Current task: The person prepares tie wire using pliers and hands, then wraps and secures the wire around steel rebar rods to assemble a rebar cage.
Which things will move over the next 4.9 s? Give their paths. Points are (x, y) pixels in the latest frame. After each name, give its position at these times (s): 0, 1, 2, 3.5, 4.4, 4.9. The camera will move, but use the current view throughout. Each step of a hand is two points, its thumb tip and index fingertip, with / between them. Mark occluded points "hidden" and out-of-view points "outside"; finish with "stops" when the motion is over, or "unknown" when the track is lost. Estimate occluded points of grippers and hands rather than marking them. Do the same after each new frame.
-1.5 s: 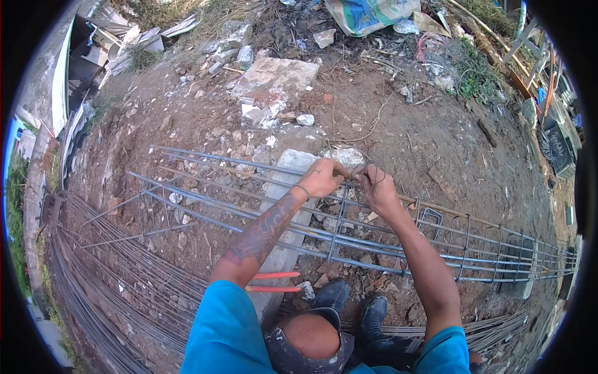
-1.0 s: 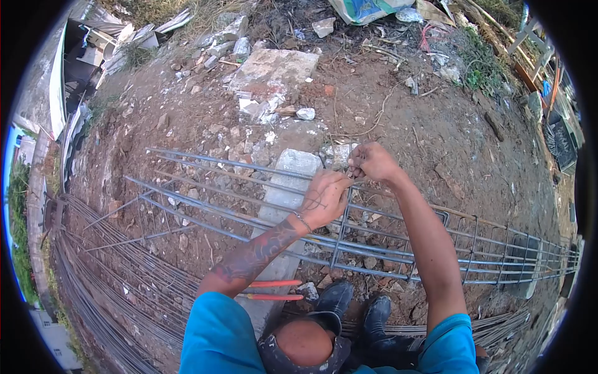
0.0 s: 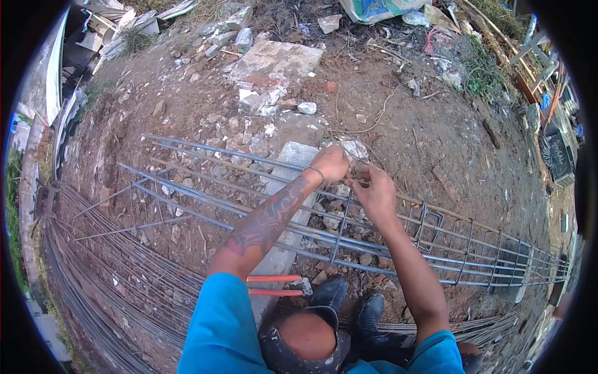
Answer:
orange-handled pliers: (262, 285) (259, 286) (386, 209) (348, 155) (372, 145) (376, 145)
left hand: (350, 160)/(343, 167) (352, 158)/(347, 165) (351, 156)/(345, 166) (349, 157)/(349, 165) (351, 159)/(359, 155) (348, 158)/(359, 161)
right hand: (354, 179)/(361, 171) (292, 299)/(285, 286) (431, 191)/(423, 172) (400, 154)/(389, 168) (390, 128)/(388, 109) (387, 124)/(399, 107)

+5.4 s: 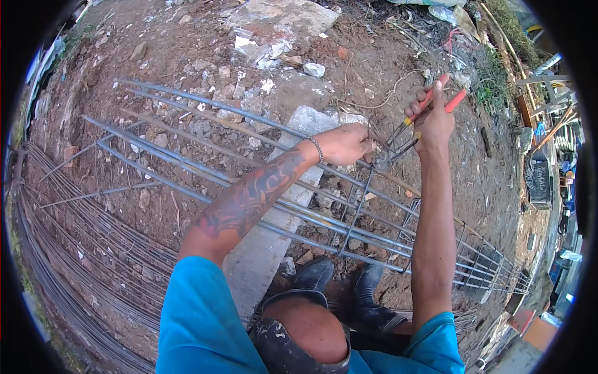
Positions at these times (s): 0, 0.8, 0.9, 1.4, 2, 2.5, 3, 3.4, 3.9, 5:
orange-handled pliers: (416, 125) (424, 127) (446, 143) (444, 133) (395, 103) (415, 103) (437, 132) (425, 108) (437, 129) (430, 119)
left hand: (375, 146)/(378, 145) (415, 127)/(400, 120) (430, 149)/(417, 134) (427, 131)/(418, 126) (397, 107)/(383, 111) (412, 118)/(396, 116) (437, 139)/(424, 131) (419, 117)/(407, 122) (431, 135)/(421, 116) (417, 123)/(404, 113)
right hand: (441, 87)/(427, 92) (424, 67)/(429, 64) (468, 101)/(456, 92) (454, 80)/(456, 81) (380, 73)/(380, 78) (407, 61)/(403, 72) (472, 86)/(452, 86) (432, 59)/(417, 70) (472, 79)/(431, 76) (440, 57)/(425, 64)

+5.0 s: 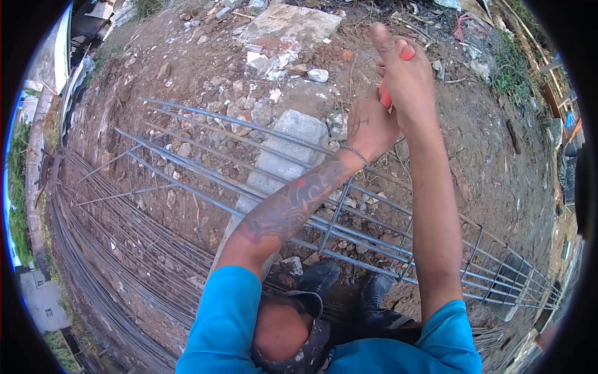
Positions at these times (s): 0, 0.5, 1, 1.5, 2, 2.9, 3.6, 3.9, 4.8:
orange-handled pliers: (386, 99) (371, 79) (277, 67) (392, 179) (467, 278) (225, 261) (226, 277) stops
thin tie wire: hidden hidden hidden (436, 247) (484, 258) (371, 259) (308, 272) (309, 257) (309, 261)
left hand: (400, 111)/(385, 103) (391, 99)/(379, 85) (307, 49)/(309, 50) (425, 102)/(454, 151) (547, 213)/(542, 196) (234, 274)/(215, 253) (306, 279)/(305, 268) (277, 269)/(273, 245) (310, 277)/(318, 259)
right hand: (378, 29)/(385, 44) (347, 37)/(361, 40) (341, 212)/(356, 202) (451, 196)/(435, 185) (473, 281)/(454, 268) (377, 260)/(369, 270) (312, 284)/(318, 270) (344, 280)/(342, 268) (395, 240)/(407, 219)

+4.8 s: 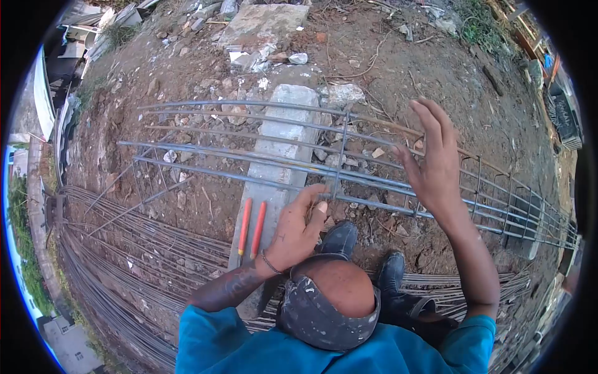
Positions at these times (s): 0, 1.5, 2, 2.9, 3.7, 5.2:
thin tie wire: (324, 196) (362, 132) (350, 151) (340, 153) (337, 154) (341, 153)
left hand: (328, 212)/(332, 193) (352, 140)/(352, 137) (349, 142)/(347, 140) (335, 155)/(333, 143) (331, 148)/(323, 146) (334, 150)/(333, 157)
right hand: (393, 145)/(397, 125) (363, 180)/(365, 176) (339, 161)/(346, 169) (340, 152)/(340, 171) (341, 153)/(344, 166) (342, 157)/(348, 150)

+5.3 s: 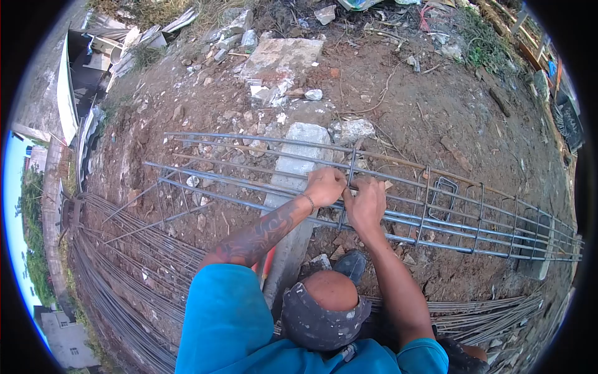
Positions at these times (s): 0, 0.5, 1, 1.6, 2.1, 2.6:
right hand: (348, 190)/(354, 184) (348, 190)/(354, 184) (347, 189)/(353, 184) (351, 202)/(351, 201) (353, 199)/(352, 195) (347, 188)/(353, 185)

